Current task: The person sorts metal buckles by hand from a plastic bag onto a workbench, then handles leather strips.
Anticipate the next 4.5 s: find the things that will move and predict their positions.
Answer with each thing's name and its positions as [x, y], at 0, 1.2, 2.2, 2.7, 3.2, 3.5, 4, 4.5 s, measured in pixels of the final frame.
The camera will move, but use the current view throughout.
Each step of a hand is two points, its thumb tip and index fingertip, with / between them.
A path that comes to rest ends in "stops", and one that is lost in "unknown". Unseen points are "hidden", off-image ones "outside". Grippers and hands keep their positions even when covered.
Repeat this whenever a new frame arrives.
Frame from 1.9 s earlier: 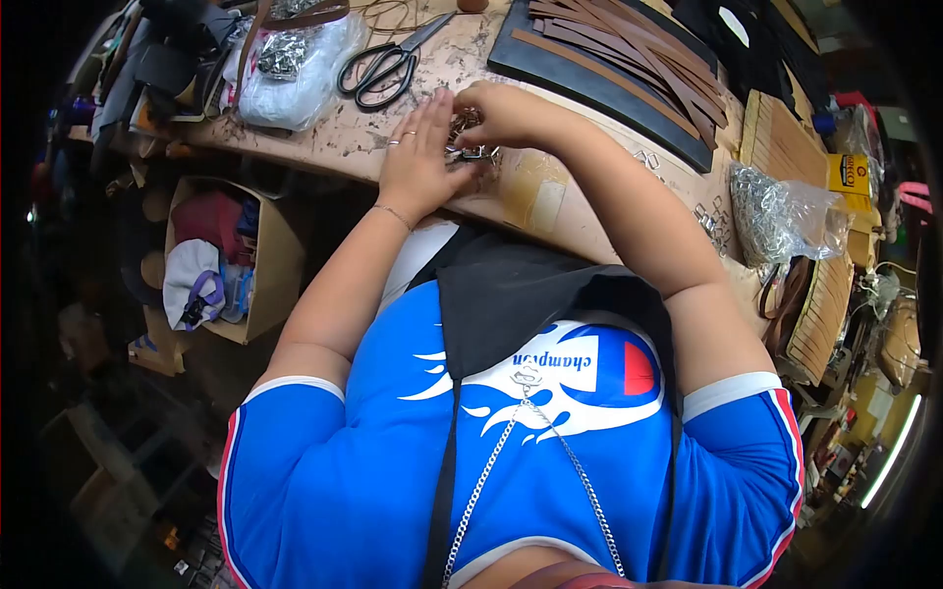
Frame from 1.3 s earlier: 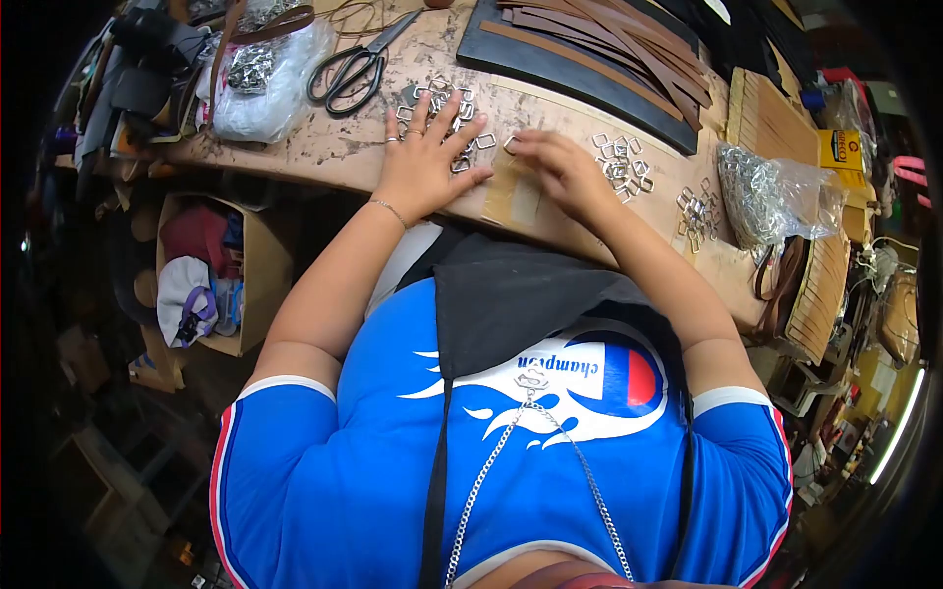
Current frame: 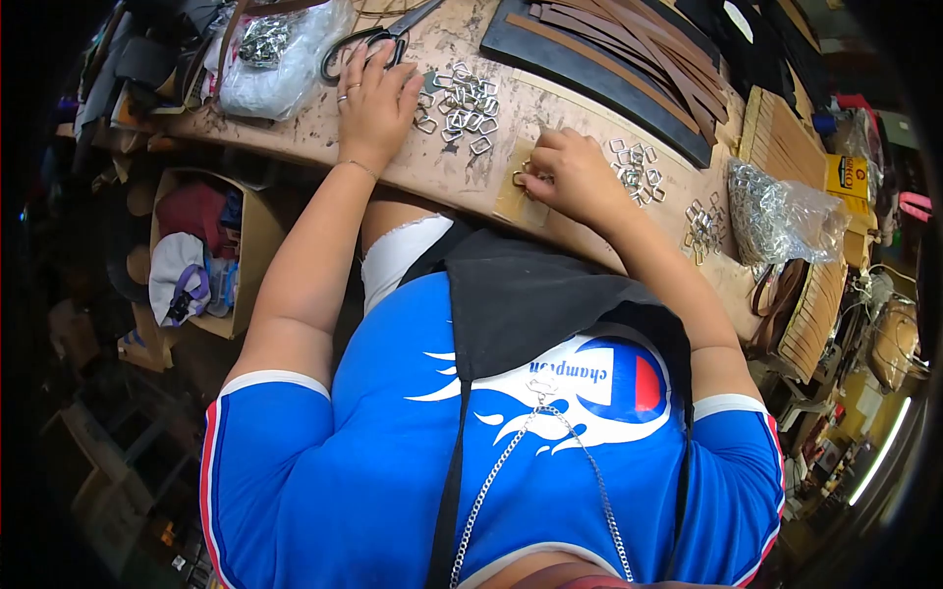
right hand: [531, 172]/[534, 161] [525, 161]/[531, 152] [475, 133]/[472, 125] [481, 146]/[476, 136] [490, 125]/[491, 118] [510, 118]/[504, 111] [472, 88]/[474, 81] [535, 129]/[535, 121]

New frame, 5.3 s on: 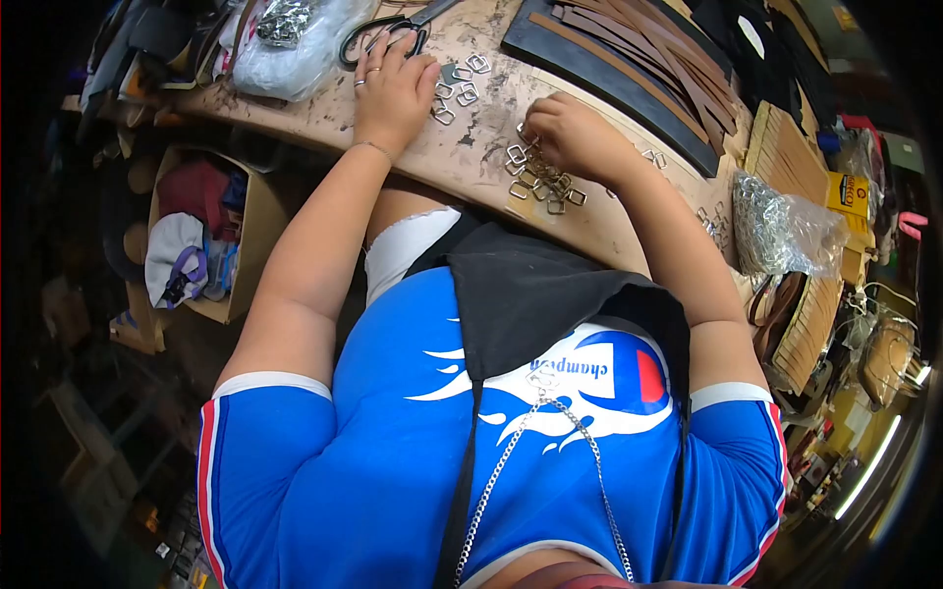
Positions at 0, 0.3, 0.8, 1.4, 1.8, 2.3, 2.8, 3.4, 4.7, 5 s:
bunch of silver buckles: [541, 172] [534, 158] [539, 145] [569, 112] [576, 114] stops
left hand: [435, 69]/[430, 60] [437, 70]/[431, 60] [439, 73]/[432, 61] [460, 111]/[462, 81] [412, 77]/[414, 61] [451, 128]/[452, 118] [469, 92]/[469, 82] [487, 120]/[497, 112] [447, 81]/[453, 66] [447, 81]/[452, 62]
right hand: [540, 143]/[534, 131] [514, 191]/[512, 142] [513, 155]/[509, 133] [542, 108]/[544, 87] [478, 118]/[470, 106] [490, 133]/[490, 123] [543, 163]/[542, 153] [763, 209]/[767, 199] [768, 217]/[776, 198] [801, 215]/[805, 209]

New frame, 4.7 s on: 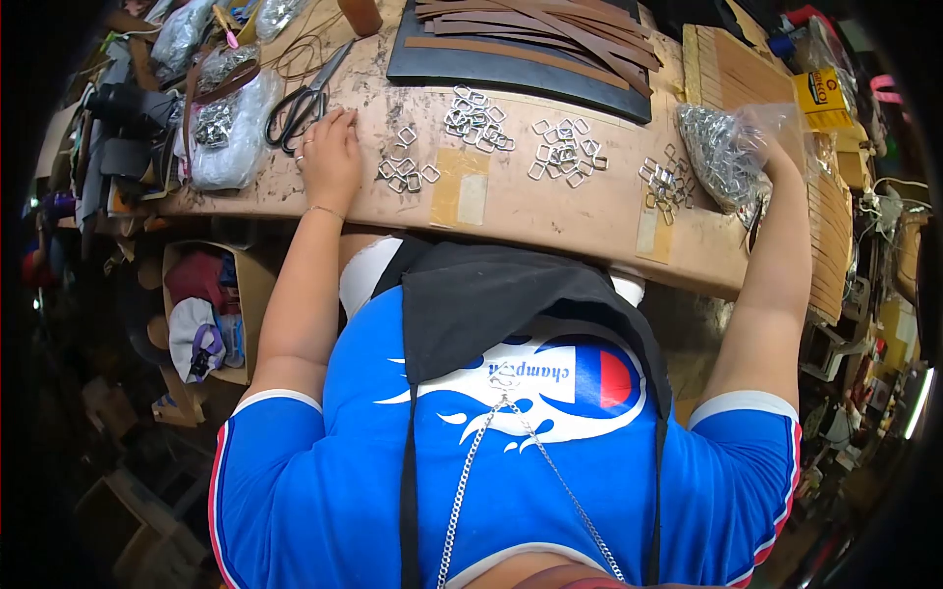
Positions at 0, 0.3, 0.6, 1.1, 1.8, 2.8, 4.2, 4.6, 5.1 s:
bunch of silver buckles: hidden hidden [808, 150] [800, 100] [325, 157] [324, 138] [302, 146] stops
left hand: [352, 130]/[354, 114] [351, 131]/[351, 112] [356, 129]/[351, 106] [351, 92]/[345, 67] [353, 163]/[291, 126] [329, 160]/[318, 137] [306, 175]/[304, 149] stops
right hand: [730, 142]/[733, 118] [763, 126]/[767, 119] [820, 137]/[813, 133] [816, 85]/[801, 71] [310, 141]/[311, 127] [360, 113]/[354, 108] [367, 160]/[368, 155] [350, 162]/[351, 153] [335, 138]/[334, 129]

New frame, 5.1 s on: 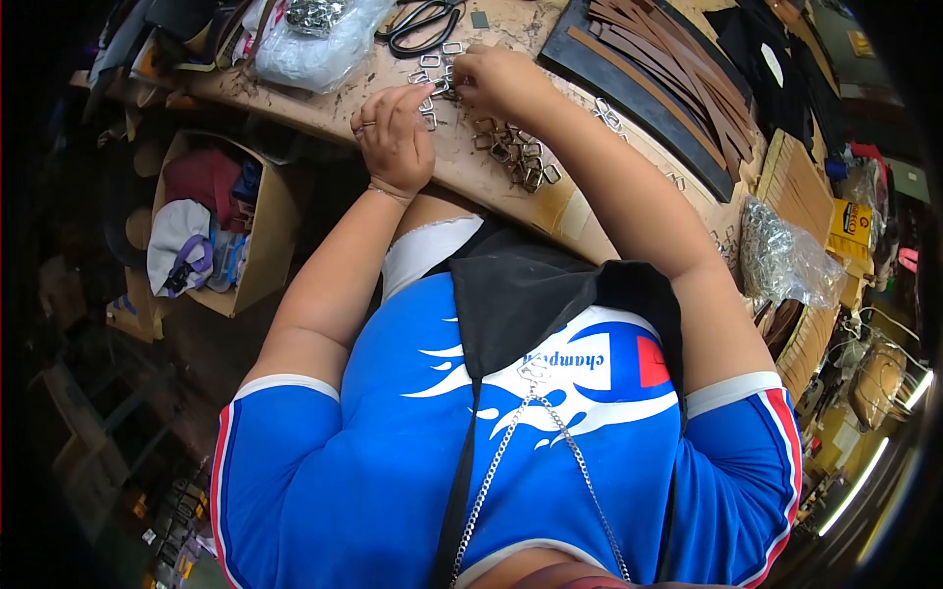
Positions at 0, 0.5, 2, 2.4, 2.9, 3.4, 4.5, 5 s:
bunch of silver buckles: [438, 80] [438, 80] [505, 128] [523, 83] [534, 85] stops
left hand: [417, 111]/[430, 87] [418, 112]/[433, 88] [421, 115]/[436, 89] [426, 109]/[439, 86] [385, 94]/[389, 78] [434, 137]/[424, 128] [464, 123]/[462, 111] [469, 107]/[471, 94]
right hand: [461, 88]/[461, 77] [475, 94]/[475, 83] [476, 170]/[467, 126] [491, 92]/[489, 76] [552, 109]/[557, 100] [527, 210]/[534, 206] [528, 206]/[533, 199] [806, 241]/[811, 232]

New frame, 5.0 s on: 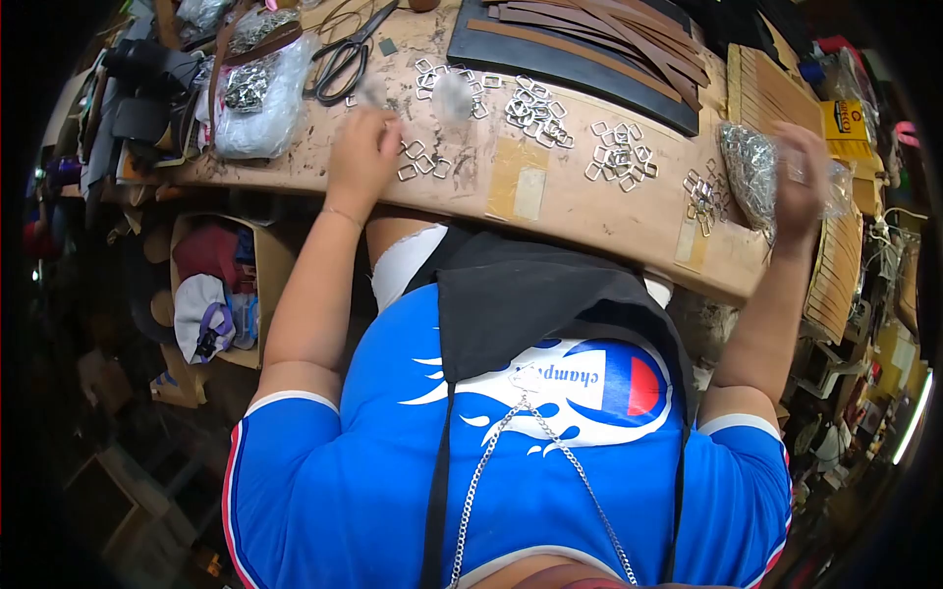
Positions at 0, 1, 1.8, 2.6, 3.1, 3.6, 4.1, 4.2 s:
small bunch of silver buckles: hidden hidden [836, 179] [496, 237] [384, 181] [331, 170] [341, 155] [341, 152]
left hand: [395, 129]/[394, 117] [439, 154]/[427, 124] [425, 142]/[410, 111] [484, 180]/[538, 185] [349, 153]/[388, 128] [289, 157]/[322, 128] [302, 144]/[340, 112] [302, 144]/[337, 110]
right hand: [778, 140]/[780, 128] [761, 165]/[766, 150] [840, 184]/[841, 175] [518, 190]/[489, 174] [416, 168]/[411, 158] [392, 154]/[392, 143] [355, 171]/[359, 156] [358, 166]/[359, 151]

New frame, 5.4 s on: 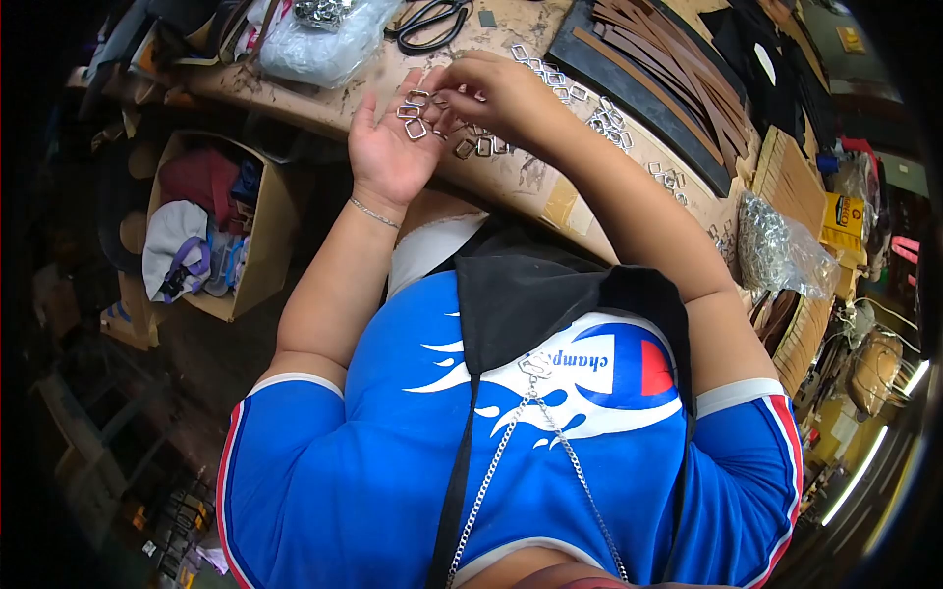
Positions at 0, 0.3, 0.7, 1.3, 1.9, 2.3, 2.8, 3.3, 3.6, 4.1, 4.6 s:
clear plastic bag of metal buckles: [781, 249] [781, 249] [781, 249] [781, 249] [762, 243] [756, 240] [765, 243] [766, 247] [778, 254] stops
small bunch of silver buckles: [417, 115] [400, 115] [439, 135] [478, 125] hidden hidden hidden hidden hidden hidden hidden
left hand: [368, 89]/[425, 67] [352, 90]/[404, 68] [392, 91]/[454, 81] [427, 96]/[432, 68] [474, 85]/[476, 68] [473, 82]/[476, 67] [473, 83]/[476, 68] [474, 82]/[475, 67] [474, 78]/[473, 60] [399, 65]/[401, 43] [403, 67]/[407, 45]
right hand: [445, 99]/[445, 91] [471, 108]/[472, 100] [446, 111]/[452, 102] [657, 91]/[658, 85] [799, 250]/[798, 254] [783, 253]/[782, 250] [802, 259]/[800, 254] [816, 269]/[818, 259] [813, 211]/[812, 191] [452, 70]/[452, 56] [442, 62]/[439, 57]

